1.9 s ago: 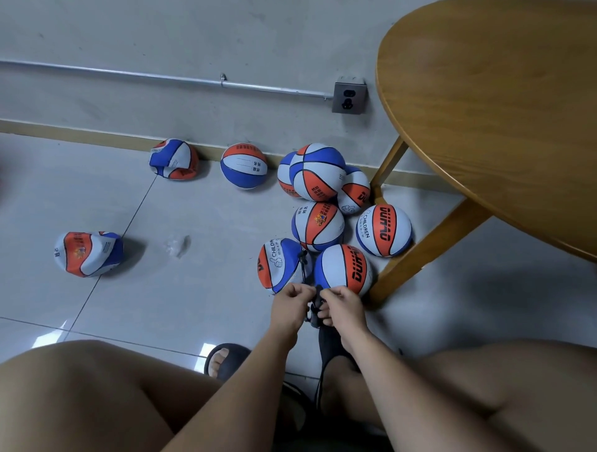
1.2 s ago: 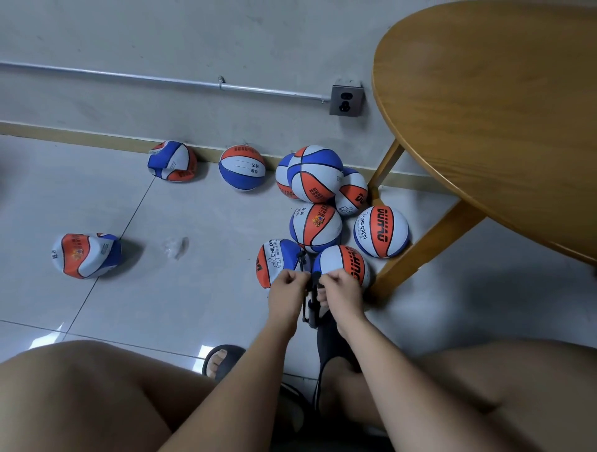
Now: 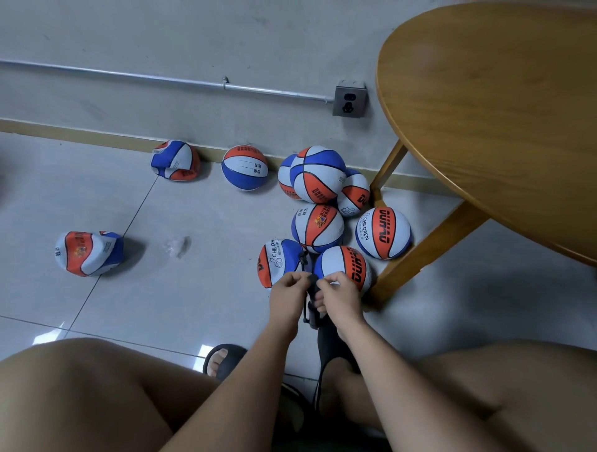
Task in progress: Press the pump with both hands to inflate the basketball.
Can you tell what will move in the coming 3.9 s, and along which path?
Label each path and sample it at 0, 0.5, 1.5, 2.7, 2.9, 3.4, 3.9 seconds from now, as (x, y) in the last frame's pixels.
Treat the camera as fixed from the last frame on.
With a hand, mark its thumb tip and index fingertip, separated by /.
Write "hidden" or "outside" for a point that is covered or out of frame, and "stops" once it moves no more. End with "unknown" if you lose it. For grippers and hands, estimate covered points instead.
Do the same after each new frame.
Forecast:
black air pump: (312, 296) (316, 319) (318, 319) (318, 321) (315, 306) stops
left hand: (309, 282)/(310, 285) (312, 309)/(308, 315) (314, 310)/(308, 316) (316, 308)/(311, 321) (312, 295)/(312, 304) (314, 302)/(311, 307) (308, 297)/(304, 305)
right hand: (322, 285)/(322, 286) (320, 314)/(322, 316) (321, 312)/(322, 313) (317, 311)/(324, 317) (321, 295)/(323, 299) (321, 303)/(322, 304) (320, 300)/(322, 308)

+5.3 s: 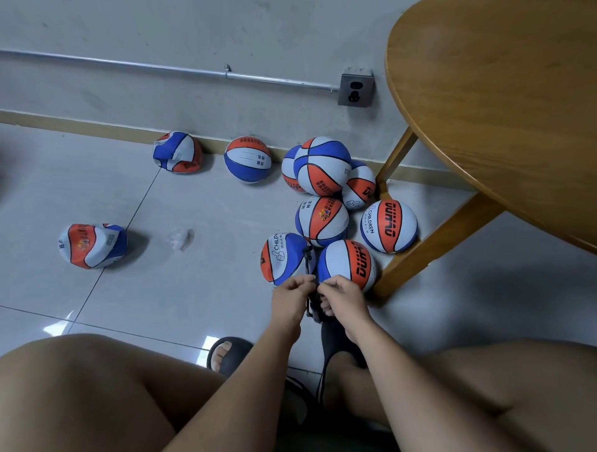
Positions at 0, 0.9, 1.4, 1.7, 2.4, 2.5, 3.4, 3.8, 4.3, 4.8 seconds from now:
black air pump: (314, 300) (317, 298) (322, 316) (317, 305) (320, 312) (320, 312) (318, 313) (318, 307) (318, 300) (320, 315)
left hand: (312, 287)/(314, 282) (314, 281)/(318, 284) (320, 305)/(315, 316) (311, 294)/(309, 300) (317, 303)/(307, 310) (317, 306)/(309, 316) (317, 301)/(314, 306) (314, 299)/(310, 306) (314, 290)/(315, 289) (317, 303)/(315, 313)
right hand: (322, 292)/(321, 294) (325, 282)/(320, 277) (323, 307)/(323, 311) (321, 294)/(322, 301) (320, 307)/(326, 301) (320, 309)/(325, 300) (320, 304)/(321, 304) (321, 296)/(324, 306) (324, 289)/(325, 296) (324, 308)/(324, 310)

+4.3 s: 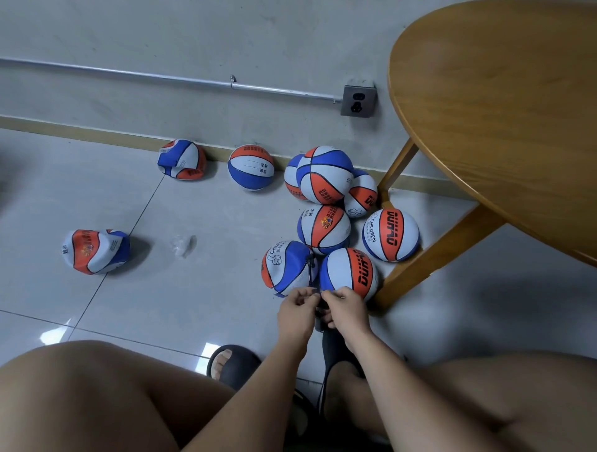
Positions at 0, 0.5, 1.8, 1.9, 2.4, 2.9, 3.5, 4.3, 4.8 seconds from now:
black air pump: (320, 308) (322, 324) (321, 301) (322, 303) (321, 327) (322, 299) (323, 322) (325, 308) (321, 306)
left hand: (316, 299)/(317, 297) (319, 312)/(317, 322) (319, 286)/(320, 289) (319, 287)/(322, 287) (318, 314)/(313, 325) (319, 281)/(317, 278) (321, 318)/(318, 319) (319, 299)/(318, 299) (318, 306)/(318, 305)
right hand: (326, 298)/(327, 305) (326, 317)/(326, 319) (327, 286)/(327, 289) (326, 287)/(327, 292) (326, 320)/(320, 316) (328, 279)/(322, 276) (329, 318)/(326, 317) (329, 302)/(326, 300) (328, 305)/(326, 307)

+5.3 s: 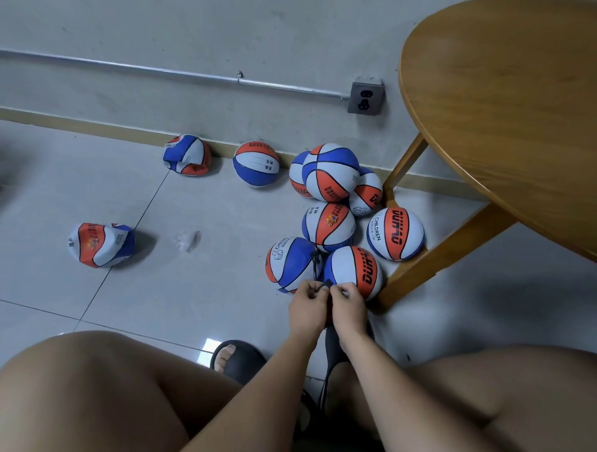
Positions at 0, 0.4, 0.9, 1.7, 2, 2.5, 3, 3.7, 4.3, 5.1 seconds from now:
black air pump: (328, 300) (325, 321) (327, 296) (326, 322) (327, 298) (326, 309) (326, 306) (325, 311) (326, 295) (327, 318)
left hand: (324, 290)/(325, 291) (318, 314)/(317, 317) (324, 278)/(323, 282) (320, 314)/(320, 317) (323, 279)/(324, 282) (320, 298)/(322, 299) (321, 296)/(323, 301) (321, 299)/(321, 304) (328, 267)/(326, 266) (323, 310)/(321, 311)
right hand: (334, 291)/(332, 294) (331, 314)/(328, 317) (337, 275)/(334, 277) (330, 315)/(327, 319) (336, 276)/(332, 279) (330, 294)/(330, 299) (332, 291)/(332, 300) (330, 298)/(331, 304) (335, 262)/(337, 271) (332, 307)/(333, 310)

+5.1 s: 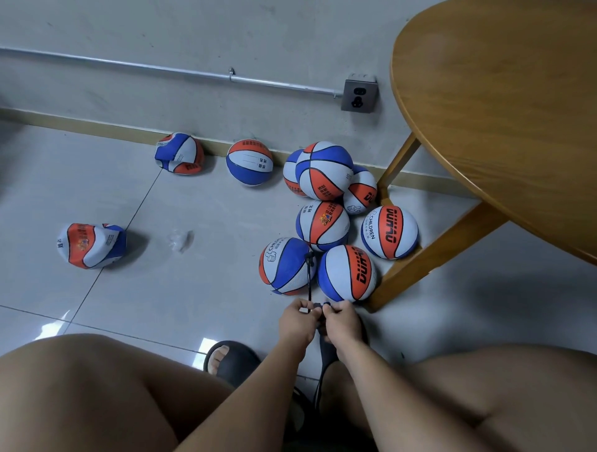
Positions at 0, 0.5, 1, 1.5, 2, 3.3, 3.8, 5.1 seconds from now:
black air pump: (321, 318) (319, 296) (320, 315) (320, 296) (323, 304) (322, 316) (318, 298) (317, 294)
left hand: (317, 309)/(315, 311) (319, 271)/(318, 273) (316, 305)/(315, 306) (318, 269)/(317, 274) (320, 287)/(317, 290) (319, 306)/(318, 308) (316, 274)/(319, 279) (314, 266)/(316, 273)
right hand: (326, 306)/(327, 310) (330, 269)/(329, 278) (325, 303)/(325, 307) (331, 270)/(331, 276) (328, 285)/(328, 290) (328, 305)/(325, 307) (326, 267)/(326, 280) (323, 264)/(326, 273)

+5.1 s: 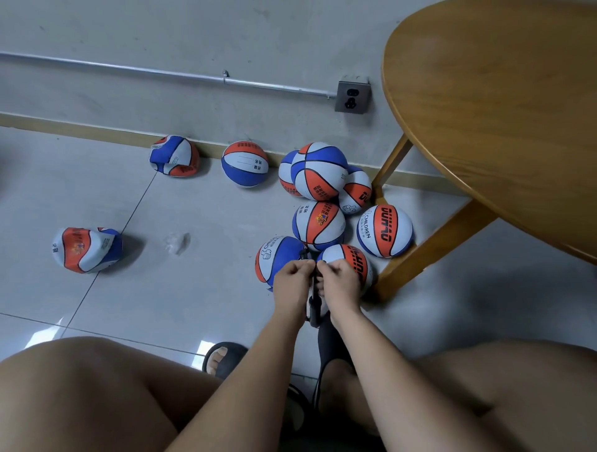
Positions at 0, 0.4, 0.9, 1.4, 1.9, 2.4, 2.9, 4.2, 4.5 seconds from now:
black air pump: (314, 294) (313, 305) (316, 308) (314, 300) (317, 316) (317, 295) (318, 315) (319, 318) (314, 299)
left hand: (310, 266)/(313, 272) (312, 288)/(314, 292) (312, 295)/(314, 297) (313, 280)/(315, 283) (313, 305)/(314, 310) (313, 270)/(313, 274) (313, 302)/(313, 308) (314, 307)/(312, 314) (311, 274)/(306, 284)
right hand: (320, 264)/(322, 273) (321, 290)/(320, 296) (318, 290)/(320, 298) (321, 278)/(323, 286) (320, 307)/(321, 311) (319, 265)/(320, 277) (321, 302)/(321, 309) (323, 306)/(321, 308) (319, 273)/(318, 283)

